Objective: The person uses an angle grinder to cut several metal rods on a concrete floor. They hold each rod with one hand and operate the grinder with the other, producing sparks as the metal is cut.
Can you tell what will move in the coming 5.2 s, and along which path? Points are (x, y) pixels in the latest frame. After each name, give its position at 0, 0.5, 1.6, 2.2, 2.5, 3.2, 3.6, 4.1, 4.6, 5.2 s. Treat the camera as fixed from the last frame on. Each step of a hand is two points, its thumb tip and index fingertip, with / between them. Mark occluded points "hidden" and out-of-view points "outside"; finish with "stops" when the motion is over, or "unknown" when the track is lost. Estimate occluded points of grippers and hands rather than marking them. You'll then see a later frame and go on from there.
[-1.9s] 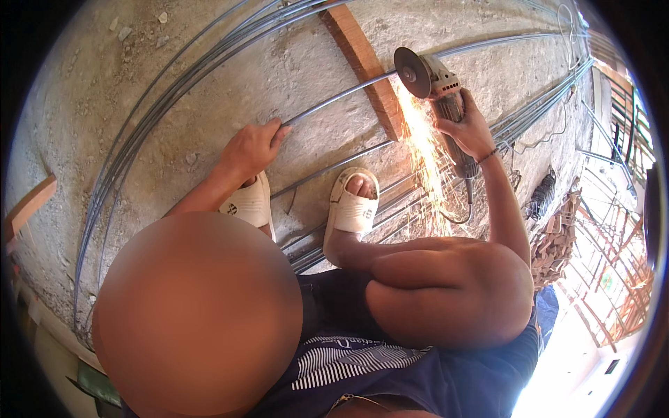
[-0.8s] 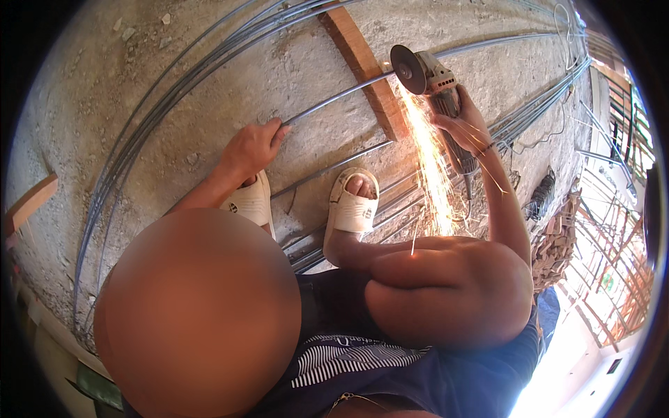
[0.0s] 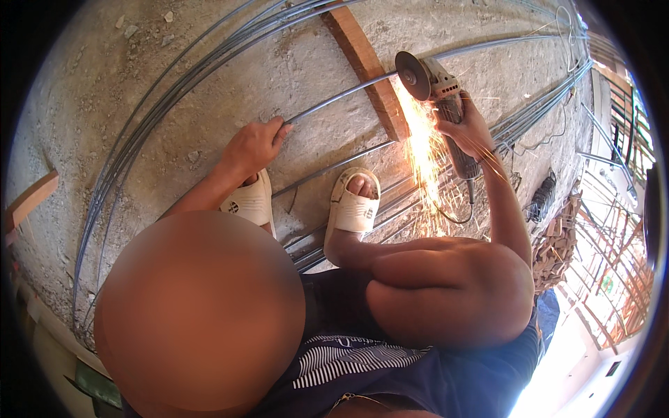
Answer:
angle grinder: (444, 102) (441, 95) (440, 93) (441, 95) (444, 99) (442, 97) (441, 96) (443, 99) (439, 100) (489, 116)
long steel rod: (326, 102) (326, 103) (326, 102) (326, 103) (325, 102) (324, 102) (325, 101) (323, 102) (323, 99) (341, 148)
left hand: (288, 128)/(275, 132) (288, 127)/(275, 131) (287, 127)/(275, 130) (287, 126)/(274, 130) (288, 126)/(275, 129) (288, 126)/(275, 128) (288, 125)/(274, 128) (287, 125)/(274, 128) (286, 122)/(273, 126) (302, 167)/(290, 167)
right hand: (438, 124)/(452, 90) (433, 116)/(449, 82) (432, 114)/(446, 80) (436, 117)/(451, 82) (437, 120)/(453, 85) (435, 120)/(454, 85) (434, 118)/(451, 82) (437, 122)/(454, 86) (436, 122)/(452, 89) (482, 126)/(483, 111)

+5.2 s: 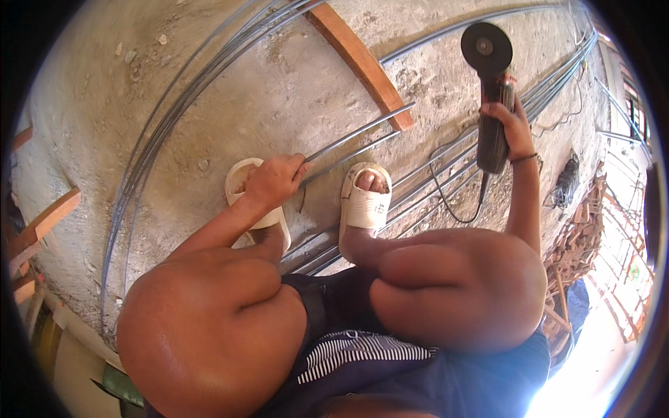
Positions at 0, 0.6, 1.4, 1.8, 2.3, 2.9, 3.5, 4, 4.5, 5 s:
angle grinder: (494, 94) (503, 97) (487, 77) (493, 75) (482, 77) (438, 67) (432, 66) (434, 68) (435, 67) (435, 63)
long steel rod: (340, 142) (343, 141) (324, 167) stops
long steel rod: hidden hidden hidden (245, 48) (298, 61) (316, 77) stops
left hand: (307, 165)/(297, 167) (297, 184)/(287, 176) (181, 84)/(172, 74) (209, 92)/(207, 84) (241, 102)/(247, 89) (275, 108)/(269, 110) (277, 107)/(268, 111) (276, 108)/(269, 111) (278, 106)/(269, 113) (281, 103)/(270, 112)
right hand: (487, 106)/(488, 90) (499, 110)/(494, 94) (483, 85)/(478, 77) (490, 92)/(485, 69) (477, 96)/(476, 71) (431, 84)/(444, 52) (426, 84)/(442, 49) (426, 87)/(442, 53) (429, 85)/(444, 45) (427, 80)/(438, 47)

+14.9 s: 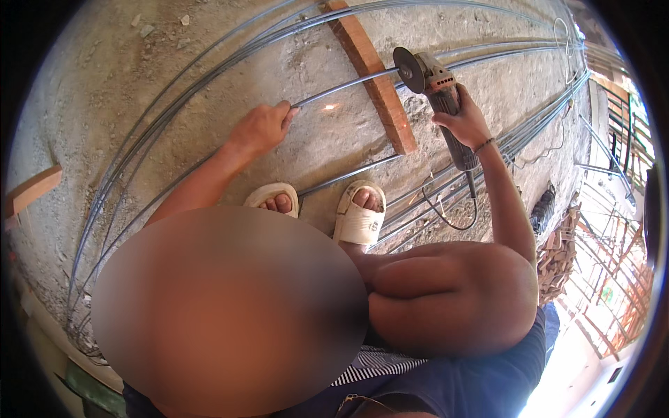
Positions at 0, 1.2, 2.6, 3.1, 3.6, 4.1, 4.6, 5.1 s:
angle grinder: (441, 98) (493, 111) (543, 140) (536, 122) (528, 127) (500, 101) (477, 84) (487, 80)
long steel rod: (329, 91) (370, 141) (359, 158) (356, 172) (355, 169) (339, 174) (323, 179) (323, 179)
long steel rod: hidden hidden hidden hidden hidden hidden (237, 60) (298, 68)
left hand: (294, 111)/(282, 115) (330, 168)/(324, 163) (331, 177)/(322, 176) (311, 197)/(311, 191) (315, 196)/(314, 190) (313, 184)/(303, 177) (216, 87)/(215, 83) (251, 90)/(250, 85)
right hand: (436, 117)/(451, 88) (496, 110)/(488, 110) (504, 118)/(499, 112) (522, 133)/(522, 121) (520, 130)/(526, 114) (507, 116)/(508, 104) (482, 80)/(471, 79) (491, 79)/(476, 80)

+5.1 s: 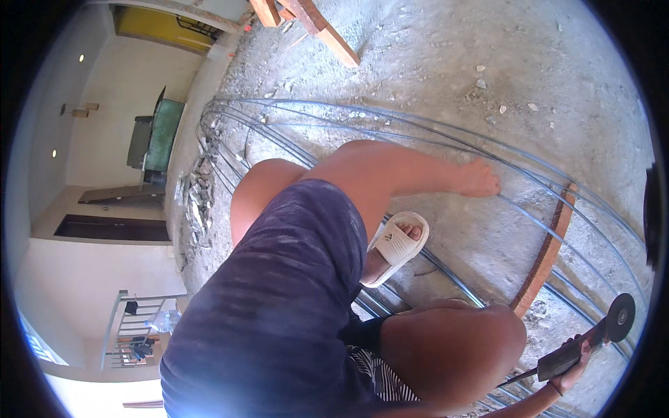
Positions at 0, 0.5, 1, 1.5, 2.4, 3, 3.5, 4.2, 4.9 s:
angle grinder: (585, 343) (594, 359) hidden outside (557, 330) (552, 323) stops
long steel rod: (516, 207) (498, 197) (498, 197) (497, 223) (526, 245) (523, 240) stops
long steel rod: (512, 166) (512, 167) (507, 179) stops
left hand: (485, 188)/(488, 185) (478, 167)/(488, 151) (481, 191)/(477, 173) (457, 216)/(455, 209) (491, 236)/(485, 232) stops
right hand: (588, 343)/(581, 338) (596, 350)/(591, 344) (594, 342)/(588, 341) outside/(542, 408) (541, 336)/(562, 326) (536, 327)/(556, 323) (535, 328)/(554, 324) (535, 330)/(557, 326) (539, 327)/(562, 321)

